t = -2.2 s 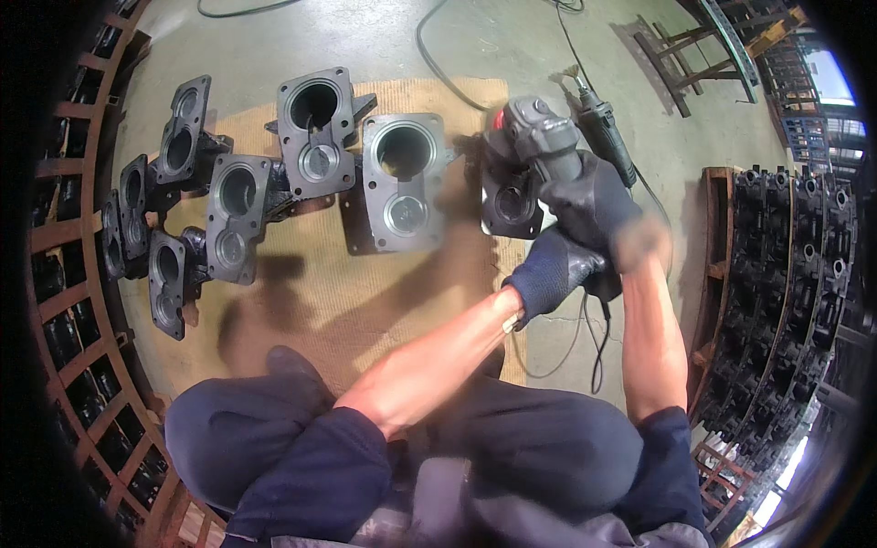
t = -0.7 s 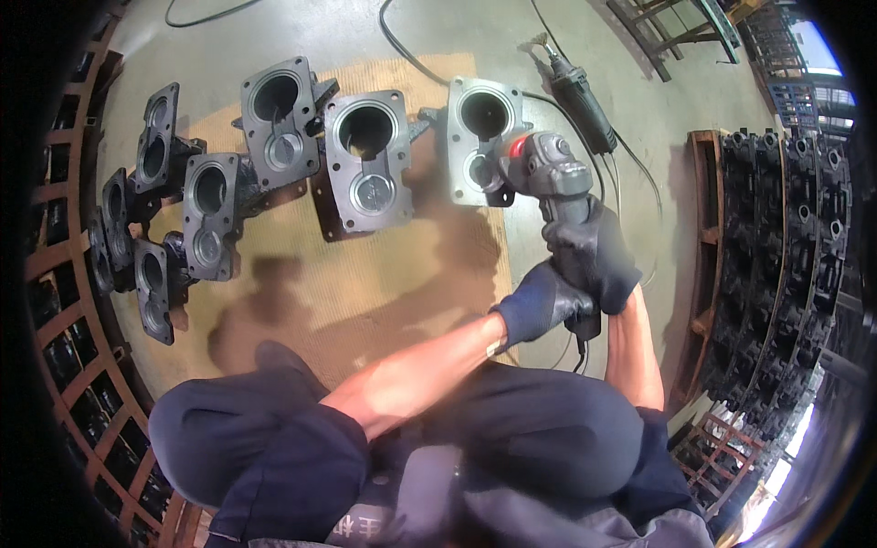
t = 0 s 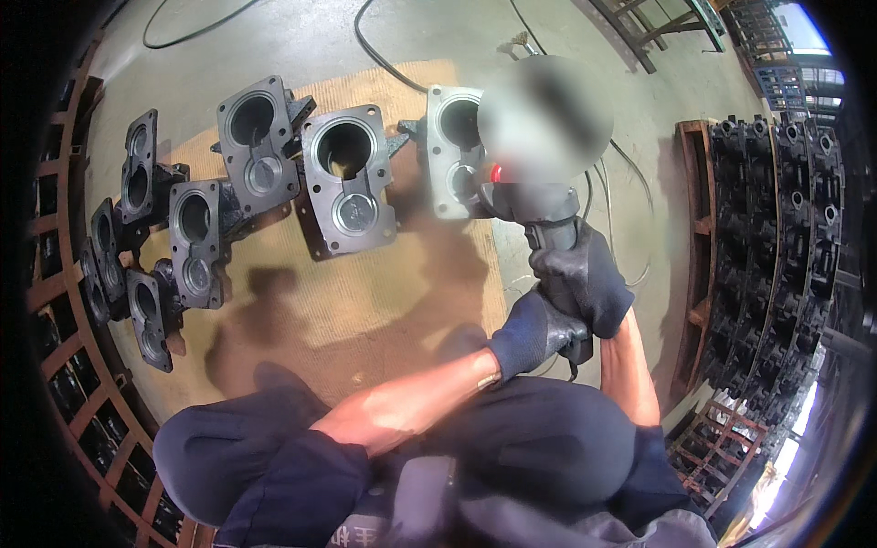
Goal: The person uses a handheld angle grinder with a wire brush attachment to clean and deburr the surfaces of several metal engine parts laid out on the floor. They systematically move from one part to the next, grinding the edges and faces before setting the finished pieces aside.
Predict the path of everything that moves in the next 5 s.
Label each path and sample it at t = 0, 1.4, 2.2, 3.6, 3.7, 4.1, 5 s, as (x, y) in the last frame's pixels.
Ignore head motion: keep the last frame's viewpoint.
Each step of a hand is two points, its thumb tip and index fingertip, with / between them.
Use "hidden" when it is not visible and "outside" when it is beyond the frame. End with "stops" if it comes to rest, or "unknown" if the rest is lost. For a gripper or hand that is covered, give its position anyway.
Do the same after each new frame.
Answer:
angle grinder with red wire brush: (551, 233) (488, 252) (431, 255) (450, 270) (445, 273) (427, 258) (434, 242)
left hand: (581, 322)/(580, 308) (573, 337)/(567, 299) (543, 316)/(534, 281) (543, 350)/(540, 313) (534, 356)/(531, 320) (537, 324)/(521, 282) (552, 296)/(534, 255)
right hand: (537, 255)/(541, 231) (485, 294)/(493, 251) (431, 300)/(439, 252) (460, 311)/(474, 271) (453, 314)/(468, 272) (427, 297)/(440, 251) (433, 287)/(435, 246)

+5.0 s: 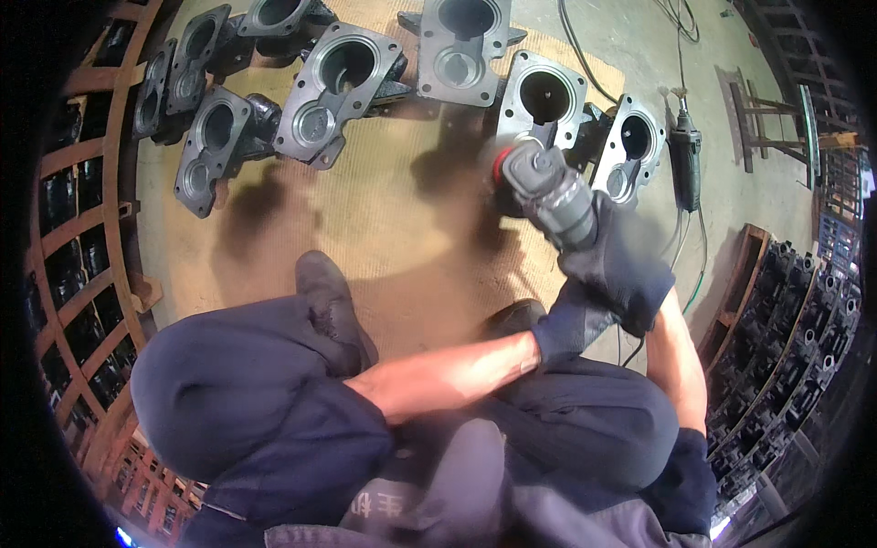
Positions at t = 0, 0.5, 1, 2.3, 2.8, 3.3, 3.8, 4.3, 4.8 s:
angle grinder with red wire brush: (567, 216) (585, 138) (591, 147) (567, 208) (629, 159) (619, 199) (619, 217) (610, 240) (568, 123)
left hand: (634, 309)/(628, 269) (643, 242)/(642, 217) (654, 243)/(652, 216) (624, 300)/(625, 264) (658, 251)/(661, 234) (649, 299)/(653, 271) (635, 315)/(640, 300) (633, 312)/(639, 285) (637, 195)/(642, 174)
right hand: (570, 254)/(579, 221) (580, 182)/(580, 145) (587, 183)/(586, 147) (573, 240)/(579, 205) (622, 193)/(619, 172) (616, 231)/(615, 203) (604, 248)/(611, 215) (594, 269)/(597, 248) (542, 159)/(554, 127)

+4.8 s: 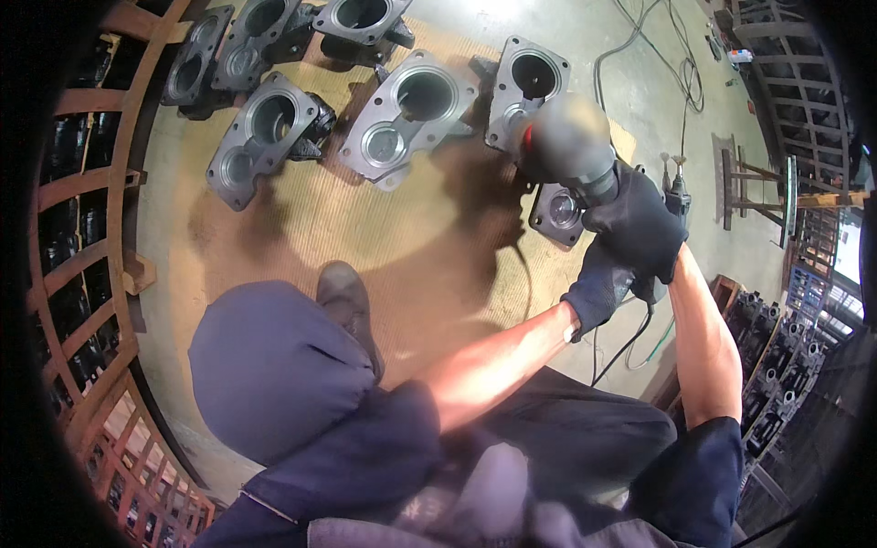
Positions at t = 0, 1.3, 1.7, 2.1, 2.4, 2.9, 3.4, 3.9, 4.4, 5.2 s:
angle grinder with red wire brush: (595, 184) (557, 176) (560, 138) (565, 176) (576, 102) (573, 184) (569, 145) (563, 118) (560, 150) (561, 120)
left hand: (639, 247)/(644, 229) (628, 255)/(617, 221) (614, 206)/(617, 187) (633, 246)/(625, 222) (630, 187)/(631, 175) (631, 242)/(627, 221) (633, 216)/(633, 194) (626, 188)/(627, 172) (635, 228)/(636, 203) (620, 200)/(621, 185)
right hand: (576, 215)/(586, 187) (549, 214)/(564, 176) (561, 174)/(563, 147) (561, 211)/(571, 174) (571, 137)/(576, 118) (566, 205)/(574, 169) (569, 178)/(574, 147) (563, 155)/(568, 127) (577, 187)/(584, 153) (560, 151)/(562, 119)

